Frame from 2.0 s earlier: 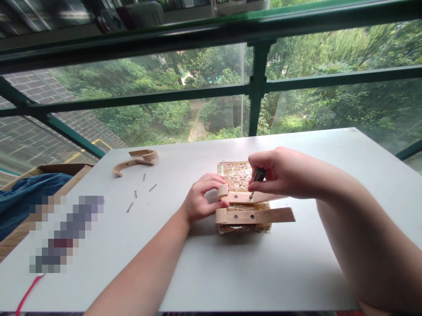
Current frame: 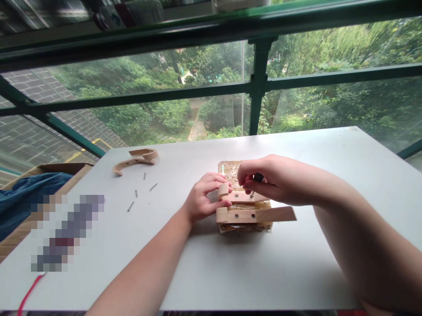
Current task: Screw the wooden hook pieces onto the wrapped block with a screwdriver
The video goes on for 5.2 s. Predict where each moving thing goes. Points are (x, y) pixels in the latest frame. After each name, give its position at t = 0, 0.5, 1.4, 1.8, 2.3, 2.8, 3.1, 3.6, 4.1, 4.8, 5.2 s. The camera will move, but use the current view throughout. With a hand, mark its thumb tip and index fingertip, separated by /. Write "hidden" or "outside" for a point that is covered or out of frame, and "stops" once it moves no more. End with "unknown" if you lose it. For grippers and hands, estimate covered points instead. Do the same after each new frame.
right hand: (249, 186)/(247, 191) (251, 178)/(248, 182) (250, 181)/(250, 183) (249, 178)/(248, 181) (265, 186)/(249, 178) (270, 184)/(256, 183) (267, 181)/(255, 184) (257, 189)/(267, 184) (251, 188)/(251, 194) (257, 186)/(255, 187) (254, 191)/(262, 188)

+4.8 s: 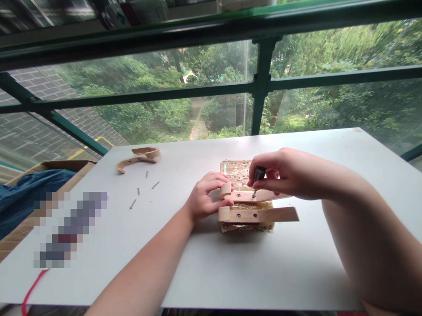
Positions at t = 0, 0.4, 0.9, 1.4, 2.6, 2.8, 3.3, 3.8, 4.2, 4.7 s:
right hand: (259, 186)/(258, 187) (257, 191)/(265, 188) (253, 184)/(256, 184) (247, 186)/(249, 185) (256, 178)/(256, 182) (251, 182)/(251, 185) (249, 173)/(247, 162) (265, 185)/(255, 187) (264, 188)/(253, 185) (270, 191)/(253, 191)

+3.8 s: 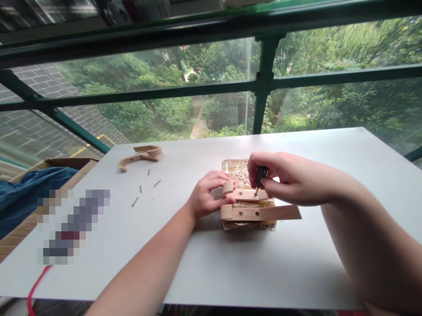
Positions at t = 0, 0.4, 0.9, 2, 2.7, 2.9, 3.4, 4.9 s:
black-handled screwdriver: (260, 176) (259, 175) (260, 181) (259, 177) (251, 179) (256, 182) (254, 177) (258, 177)
right hand: (267, 184)/(258, 185) (266, 187)/(255, 184) (272, 190)/(255, 190) (254, 186)/(262, 181) (257, 184)/(248, 184) (254, 193)/(252, 185) (244, 188)/(238, 188) (258, 191)/(247, 185)

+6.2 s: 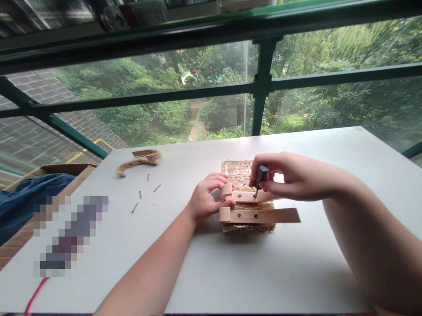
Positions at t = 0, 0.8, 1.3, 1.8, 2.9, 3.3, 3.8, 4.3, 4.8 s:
black-handled screwdriver: (261, 176) (263, 177) (249, 177) (247, 177) (248, 175) (255, 176) (244, 179) (247, 175) (248, 177)
right hand: (267, 190)/(256, 186) (272, 189)/(256, 187) (255, 186)/(244, 181) (242, 188)/(252, 181) (249, 175)/(244, 173) (246, 179)/(259, 180) (248, 181)/(239, 177) (240, 183)/(258, 177) (238, 183)/(235, 179)

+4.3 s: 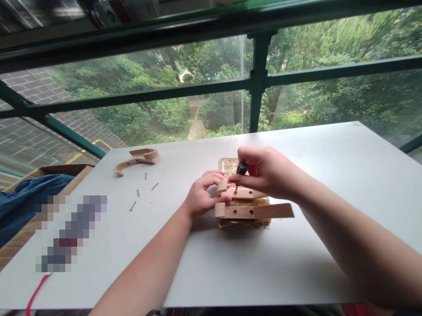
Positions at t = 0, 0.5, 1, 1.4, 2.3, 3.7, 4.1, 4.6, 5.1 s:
black-handled screwdriver: (241, 171) (242, 174) (238, 174) (242, 171) (239, 175) (253, 169) stops
right hand: (234, 179)/(252, 173) (231, 179)/(229, 175) (241, 183)/(237, 181) (234, 178)/(240, 172) (239, 184)/(243, 177) (253, 175)/(248, 173) (252, 176)/(249, 172) (251, 179)/(250, 178) (252, 180)/(249, 179)

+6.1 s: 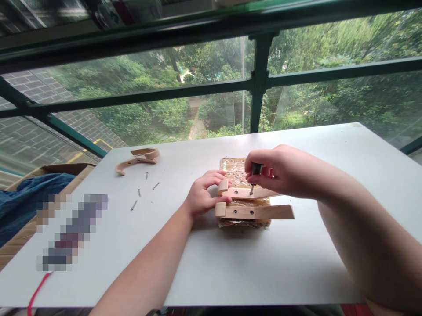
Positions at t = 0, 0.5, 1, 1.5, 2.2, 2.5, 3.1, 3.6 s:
black-handled screwdriver: (255, 172) (258, 174) (262, 169) (271, 157) (276, 163) (278, 161) (279, 168) (266, 174)
wrapped block with wooden hooks: (244, 194) (244, 195) (244, 193) (241, 191) (233, 182) (235, 179) (240, 187) (239, 187)
left hand: (232, 202)/(229, 189) (231, 201)/(229, 190) (231, 199)/(230, 188) (228, 191)/(226, 181) (219, 181)/(216, 172) (221, 186)/(219, 175) (227, 192)/(225, 180) (228, 192)/(225, 182)
right hand: (254, 179)/(253, 178) (245, 179)/(262, 183) (245, 174)/(251, 179) (259, 164)/(256, 165) (269, 173)/(262, 175) (276, 171)/(268, 172) (270, 179)/(273, 179) (259, 187)/(259, 184)

